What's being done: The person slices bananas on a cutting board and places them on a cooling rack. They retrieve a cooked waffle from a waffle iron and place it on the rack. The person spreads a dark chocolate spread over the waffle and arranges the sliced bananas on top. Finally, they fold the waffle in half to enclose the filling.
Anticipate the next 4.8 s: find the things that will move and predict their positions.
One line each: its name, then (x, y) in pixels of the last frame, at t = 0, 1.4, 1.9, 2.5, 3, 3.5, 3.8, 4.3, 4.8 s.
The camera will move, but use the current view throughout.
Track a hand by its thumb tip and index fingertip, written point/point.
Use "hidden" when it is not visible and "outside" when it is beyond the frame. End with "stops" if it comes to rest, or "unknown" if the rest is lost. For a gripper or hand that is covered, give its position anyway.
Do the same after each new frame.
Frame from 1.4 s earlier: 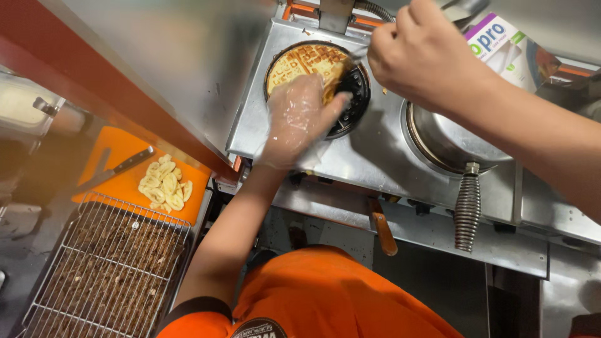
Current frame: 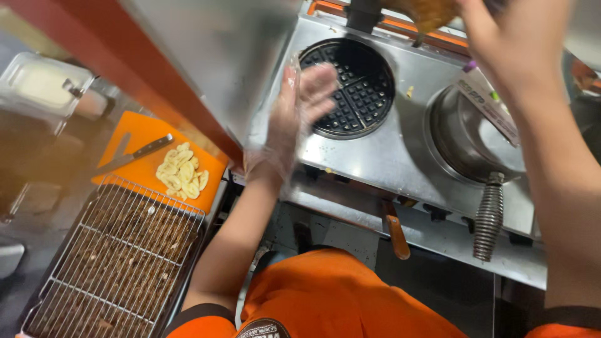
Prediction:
round waffle: (427, 11) (98, 286) (100, 290) (100, 307) (95, 201) (97, 294) (74, 316) outside (74, 214)
metal tongs: hidden (209, 249) (211, 247) (150, 275) (130, 179) (116, 270) (110, 288) (99, 321) (101, 207)
left hand: (289, 66)/(327, 66) (162, 268)/(137, 244) (135, 269)/(100, 240) (94, 290)/(97, 277) outside outside outside outside outside
right hand: (462, 14)/(470, 4) (217, 262)/(220, 257) (223, 260)/(221, 253) (174, 280)/(161, 263) (158, 189)/(160, 189) (143, 273)/(145, 268) (153, 217)/(161, 213) (120, 320)/(106, 311) (130, 216)/(130, 214)

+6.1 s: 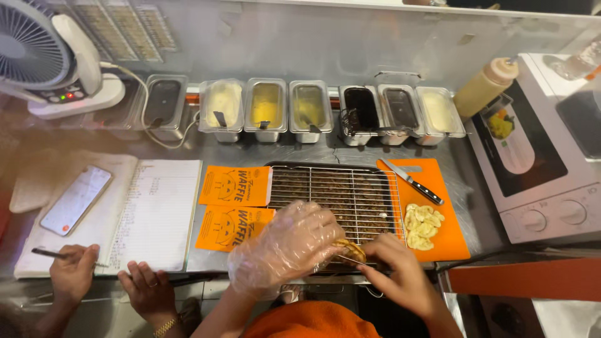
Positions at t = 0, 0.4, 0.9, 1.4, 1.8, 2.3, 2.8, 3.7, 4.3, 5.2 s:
round waffle: (344, 250) (417, 192) (437, 186) (436, 177) (344, 206) (455, 192) (459, 187) (319, 191) stops
metal tongs: (368, 259) (421, 226) (433, 218) (432, 210) (361, 228) (445, 222) (450, 222) (421, 186) (417, 174) (417, 174)
metal spreading spatula: (383, 130) (383, 130) (383, 130) (383, 130) (383, 130) (383, 130) (383, 130) (383, 130) (383, 130) (361, 111)
left hand: (343, 249)/(339, 234) (305, 201)/(297, 177) (285, 190)/(280, 173) (285, 182)/(274, 167) (318, 203)/(319, 197) (287, 198)/(293, 190) (262, 186)/(271, 180) (332, 188)/(323, 163) (340, 190)/(326, 165) (309, 187)/(306, 165)
right hand: (367, 269)/(366, 251) (421, 238)/(426, 234) (436, 234)/(442, 228) (432, 224)/(438, 222) (367, 246)/(371, 253) (445, 240)/(452, 242) (445, 235)/(450, 234) (425, 210)/(434, 202) (384, 143)/(386, 122) (369, 118)/(373, 117)

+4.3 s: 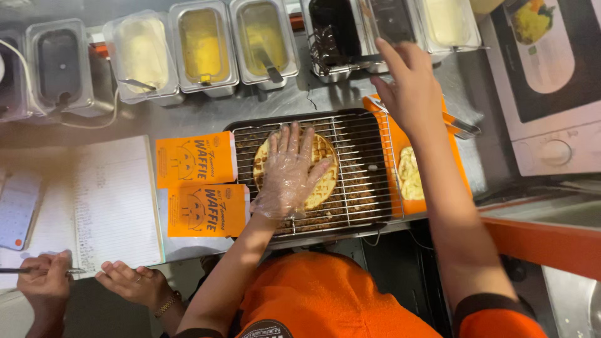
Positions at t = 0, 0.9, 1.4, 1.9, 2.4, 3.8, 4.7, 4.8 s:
metal spreading spatula: (362, 59) (346, 34) (367, 46) (377, 39) (345, 166) (358, 183) (362, 170) (361, 163)
left hand: (329, 161)/(309, 127) (292, 158)/(285, 131) (298, 152)/(291, 124) (299, 139)/(291, 111) (301, 140)/(304, 115) (301, 138)/(308, 117) stops
right hand: (382, 85)/(383, 54) (359, 44)/(365, 40) (406, 35)/(402, 34) (417, 41)/(412, 37) (377, 187)/(366, 173) (392, 202)/(376, 187) (390, 189)/(379, 175) (389, 186)/(379, 172)

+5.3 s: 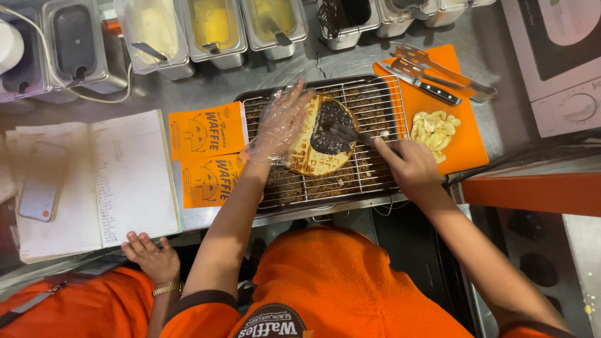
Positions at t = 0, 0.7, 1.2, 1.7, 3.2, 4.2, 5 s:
metal spreading spatula: (360, 137) (347, 151) (379, 176) (368, 179) outside (353, 120) (345, 132)
left hand: (306, 111)/(312, 92) (305, 112)/(309, 91) (305, 111)/(308, 91) (306, 107)/(310, 90) (296, 104)/(301, 92) (294, 108)/(300, 95) (296, 114)/(300, 97)
right hand: (392, 155)/(374, 140) (373, 171)/(360, 160) (417, 204)/(402, 185) (399, 195)/(390, 197) outside (386, 138)/(375, 124) (375, 151)/(363, 141)

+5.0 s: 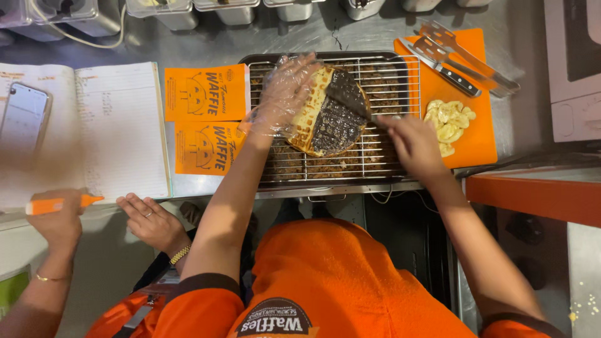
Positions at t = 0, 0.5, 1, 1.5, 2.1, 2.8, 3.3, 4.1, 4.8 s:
metal spreading spatula: (362, 110) (359, 162) (358, 167) (388, 141) (385, 139) outside outside hidden hidden
black-handled knife: (439, 67) (439, 67) (439, 67) (439, 67) (439, 67) (443, 68) (446, 69) (454, 196) (445, 199)
left hand: (312, 83)/(319, 64) (312, 84)/(322, 63) (315, 78)/(324, 62) (314, 79)/(323, 62) (313, 79)/(323, 64) (314, 76)/(324, 57) (318, 75)/(328, 60) (327, 68)/(336, 58) (443, 149)/(453, 143)
right hand: (391, 134)/(381, 121) (399, 193)/(383, 174) (391, 199)/(378, 178) (414, 167)/(403, 149) (415, 177)/(410, 162) outside (466, 95)/(473, 84) (457, 217)/(459, 211) (454, 225)/(452, 217)

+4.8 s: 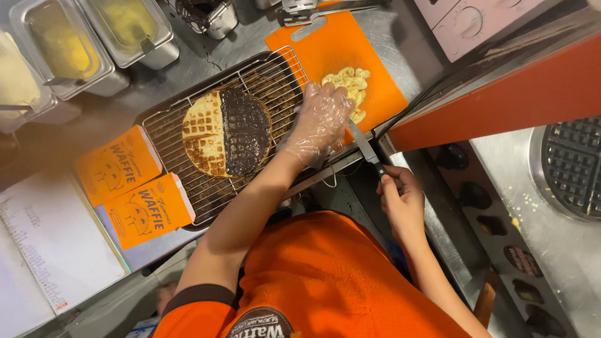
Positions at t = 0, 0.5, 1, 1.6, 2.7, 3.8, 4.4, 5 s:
black-handled knife: (371, 157) (377, 157) (295, 134) (339, 157) (383, 159) (277, 128) (344, 155) (374, 156)
banana slice: hidden (285, 76) (231, 100) stops
banana slice: hidden hidden hidden hidden (346, 96) (240, 99) (251, 108) (249, 106)
left hand: (341, 117)/(347, 108) (287, 81)/(287, 71) (229, 89)/(229, 92) (231, 84)/(229, 79) (351, 101)/(347, 101) (235, 80)/(229, 85) (247, 92)/(246, 92) (353, 113)/(356, 89)
right hand: (384, 177)/(381, 170) (388, 176)/(385, 170) (310, 148)/(306, 139) (353, 176)/(353, 165) (391, 178)/(389, 169) (289, 136)/(288, 132) (356, 171)/(356, 163) (384, 173)/(381, 165)

